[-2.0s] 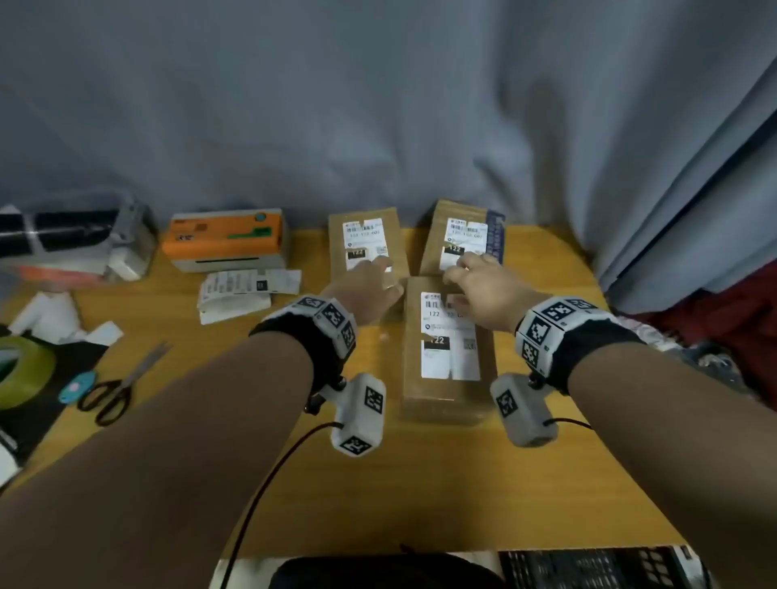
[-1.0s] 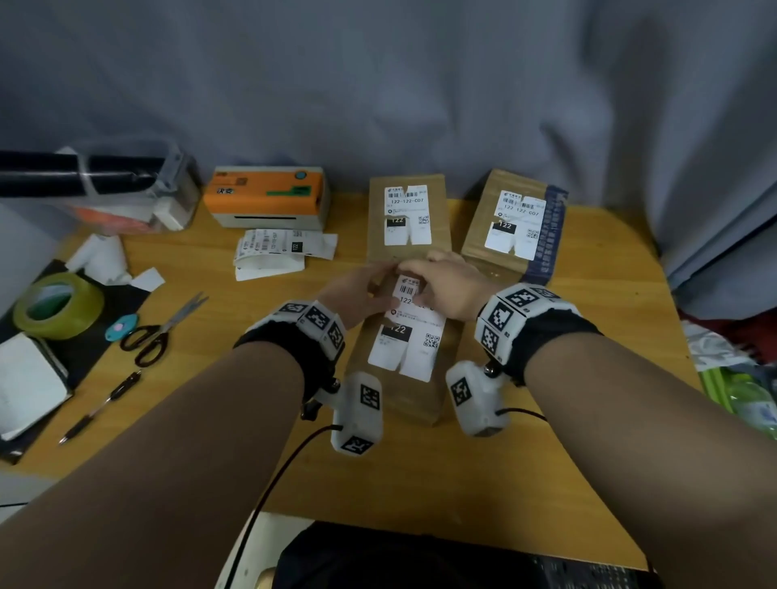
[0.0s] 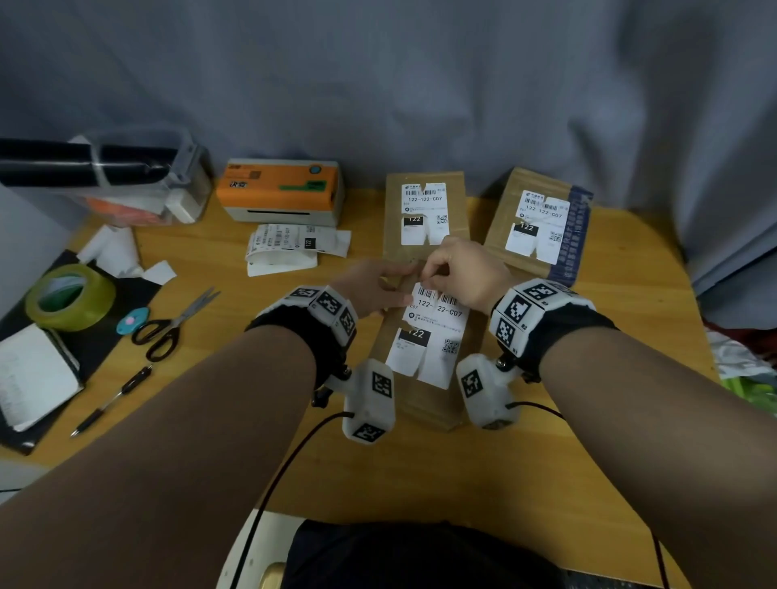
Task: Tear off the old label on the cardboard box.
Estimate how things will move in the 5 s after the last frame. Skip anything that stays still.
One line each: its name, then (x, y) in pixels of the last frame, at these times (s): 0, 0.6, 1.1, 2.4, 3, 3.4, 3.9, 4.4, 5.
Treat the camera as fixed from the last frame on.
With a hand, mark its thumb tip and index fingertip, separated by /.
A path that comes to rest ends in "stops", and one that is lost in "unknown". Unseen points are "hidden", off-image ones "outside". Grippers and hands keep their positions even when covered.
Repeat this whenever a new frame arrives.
left hand: (409, 297)/(413, 262) (413, 300)/(415, 263) (414, 295)/(415, 257) (423, 294)/(432, 284) (439, 281)/(433, 280) (420, 294)/(419, 296) (410, 304)/(415, 305) (400, 314)/(392, 328) (385, 326)/(383, 310)
right hand: (421, 282)/(422, 285) (425, 280)/(429, 283) (433, 285)/(433, 290) (444, 279)/(446, 283) (445, 328)/(441, 266) (439, 330)/(440, 268) (435, 330)/(438, 267) (437, 332)/(446, 280) (441, 335)/(449, 293)

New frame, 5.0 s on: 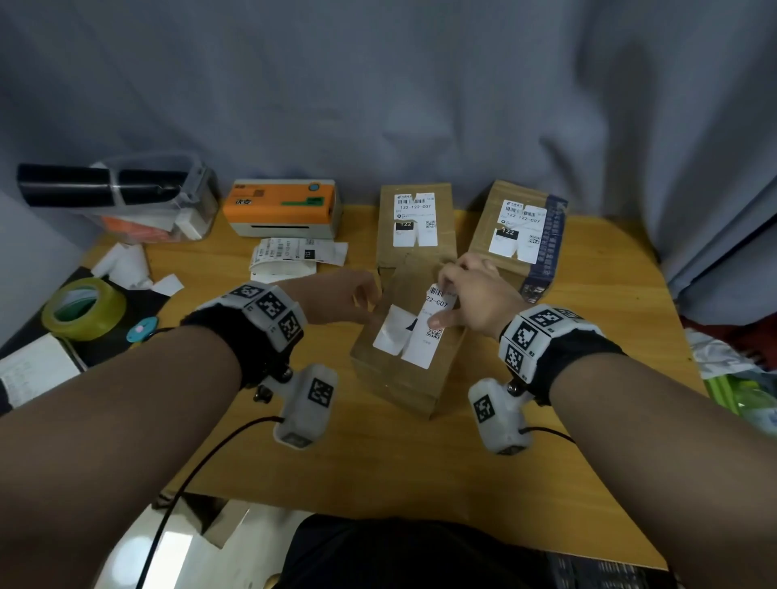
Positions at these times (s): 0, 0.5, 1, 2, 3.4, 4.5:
old torn white shipping label: (414, 329) (420, 329) (421, 326) (418, 329) (406, 327) (376, 314)
left hand: (378, 318)/(377, 304) (422, 282)/(424, 281) (428, 290)/(423, 283) (443, 291)/(430, 266) (414, 286)/(412, 284) (367, 348)/(342, 274)
right hand: (430, 326)/(437, 290) (452, 289)/(441, 282) (447, 277)/(444, 283) (438, 287)/(433, 279) (446, 326)/(437, 273) (436, 307)/(448, 312)

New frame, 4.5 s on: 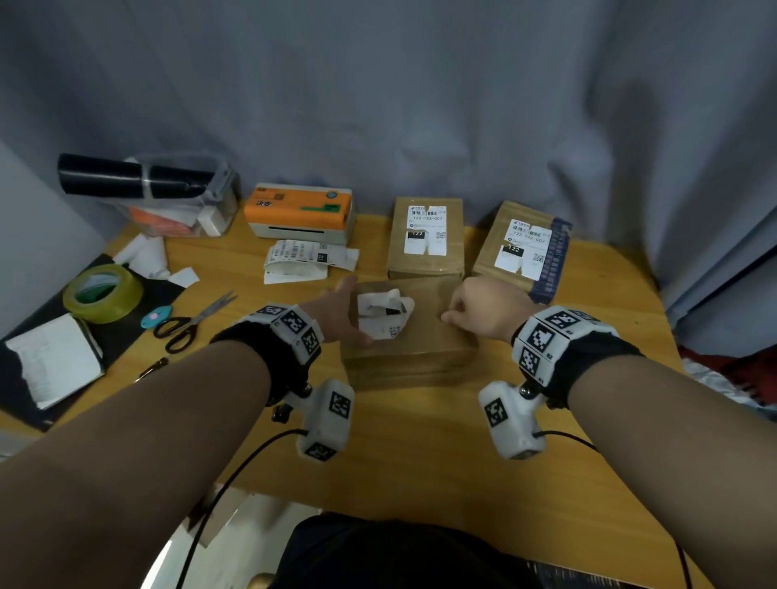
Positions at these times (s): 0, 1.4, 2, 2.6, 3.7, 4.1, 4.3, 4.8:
plain brown cardboard box: (410, 330) (431, 330) (430, 330) (429, 328) (428, 328) (423, 329) (424, 326) (431, 332)
old torn white shipping label: (384, 315) (423, 301) (422, 301) (422, 301) (423, 301) (420, 305) (422, 305) (426, 308)
left hand: (373, 345)/(354, 275) (394, 296)/(399, 264) (394, 286)/(400, 261) stops
right hand: (442, 312)/(452, 318) (423, 290)/(409, 273) (422, 277)/(412, 273) (417, 279)/(417, 278) (420, 275)/(415, 269) (414, 270)/(411, 273) (426, 277)/(417, 281) (431, 284)/(425, 288)

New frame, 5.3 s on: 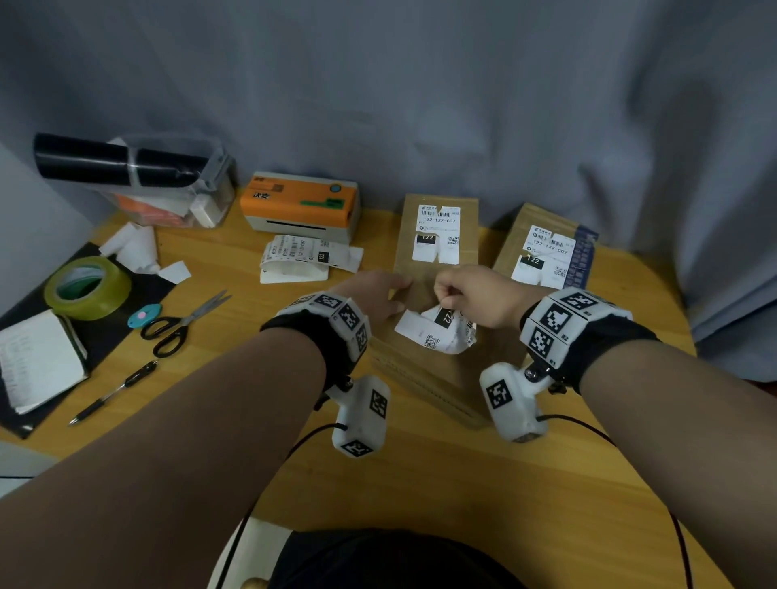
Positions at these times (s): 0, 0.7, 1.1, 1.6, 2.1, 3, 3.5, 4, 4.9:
plain brown cardboard box: (441, 356) (438, 355) (445, 354) (450, 346) (456, 343) (453, 346) stops
old torn white shipping label: (436, 329) (437, 327) (438, 333) (459, 336) (469, 335) (431, 329) (431, 329) (428, 330) (421, 328)
left hand: (403, 303)/(409, 275) (412, 313)/(409, 271) (411, 318)/(409, 274) (409, 313)/(398, 271) (414, 323)/(418, 293) (406, 339)/(406, 286) stops
right hand: (448, 299)/(448, 307) (432, 298)/(432, 308) (453, 310)/(448, 323) (486, 316)/(494, 323) (490, 303)/(478, 301) (418, 318)/(398, 298) (421, 323)/(408, 303) (422, 320)/(414, 318) (410, 309)/(405, 302)

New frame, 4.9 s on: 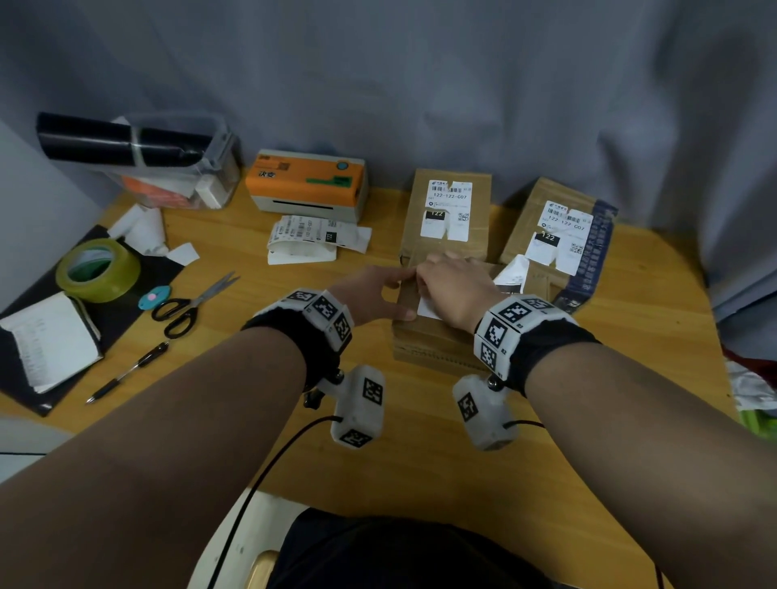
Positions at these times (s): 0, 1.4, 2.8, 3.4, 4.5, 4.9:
plain brown cardboard box: (461, 322) (462, 325) (476, 322) (475, 314) (481, 316) (472, 308)
old torn white shipping label: (432, 307) (458, 312) (483, 309) (508, 307) (565, 248) (483, 282)
left hand: (413, 313)/(410, 265) (415, 315)/(413, 263) (456, 289)/(446, 284) (433, 213)/(415, 227) (477, 303)/(461, 272) (487, 292)/(473, 300)
right hand: (421, 287)/(416, 281) (447, 291)/(443, 295) (493, 329)/(480, 278) (496, 332)/(479, 279) (557, 234)/(565, 253) (478, 282)/(482, 272)

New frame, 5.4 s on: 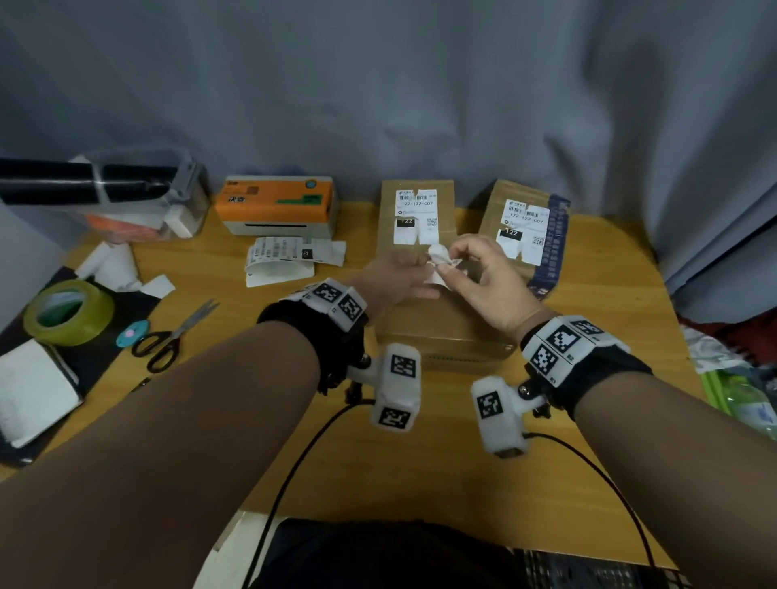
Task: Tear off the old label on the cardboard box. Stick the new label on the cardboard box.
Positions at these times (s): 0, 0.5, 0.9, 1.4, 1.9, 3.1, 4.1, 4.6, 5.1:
old torn white shipping label: (439, 266) (336, 260) (278, 318) (295, 335) (293, 332) (293, 332) (293, 332) (293, 332) hidden
new white shipping label: (303, 250) (303, 250) (303, 250) (303, 250) (302, 251) (313, 270) (306, 261) (387, 253) (469, 259)
left hand: (430, 274)/(435, 273) (343, 259)/(338, 262) (280, 313)/(279, 309) (284, 330)/(288, 327) (282, 292)/(281, 293) (273, 273)/(265, 276) (260, 243)/(255, 255) (325, 215)/(326, 224) (422, 230)/(426, 241)
right hand: (437, 269)/(444, 262) (348, 275)/(344, 261) (311, 287)/(308, 275) (307, 286)/(307, 276) (310, 250)/(311, 242) (315, 253)/(320, 245) (311, 246)/(316, 224) (345, 194)/(346, 201) (462, 202)/(463, 212)

